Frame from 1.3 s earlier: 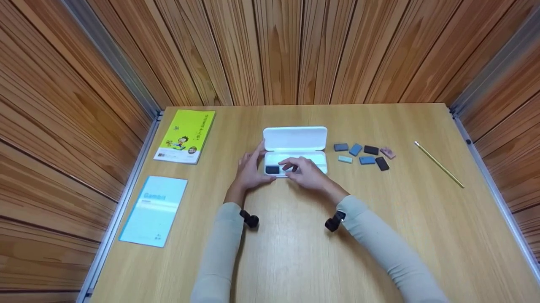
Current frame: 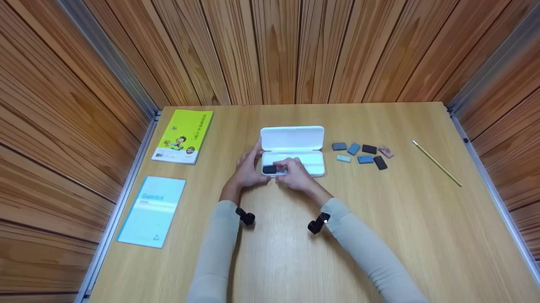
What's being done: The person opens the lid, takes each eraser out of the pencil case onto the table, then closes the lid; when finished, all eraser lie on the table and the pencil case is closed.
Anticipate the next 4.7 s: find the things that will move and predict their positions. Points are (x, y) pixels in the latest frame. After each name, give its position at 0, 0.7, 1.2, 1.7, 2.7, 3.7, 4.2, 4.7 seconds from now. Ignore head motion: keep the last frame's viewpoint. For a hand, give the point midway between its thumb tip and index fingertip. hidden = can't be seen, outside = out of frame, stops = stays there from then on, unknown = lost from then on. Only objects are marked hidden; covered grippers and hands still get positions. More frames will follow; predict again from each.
black eraser: (269, 169) (270, 170) (269, 169) (274, 164) (320, 160) (347, 167) stops
right hand: (278, 172) (277, 173) (275, 170) (281, 166) (327, 161) (354, 167) stops

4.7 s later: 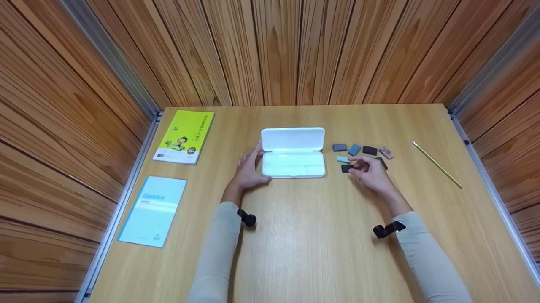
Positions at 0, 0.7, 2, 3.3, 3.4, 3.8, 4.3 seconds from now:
white hinged pencil case: (293, 152) (293, 152) (294, 153) (293, 161) stops
right hand: (353, 166) (338, 152) (323, 137) (314, 159) (314, 161) (313, 167) (312, 169)

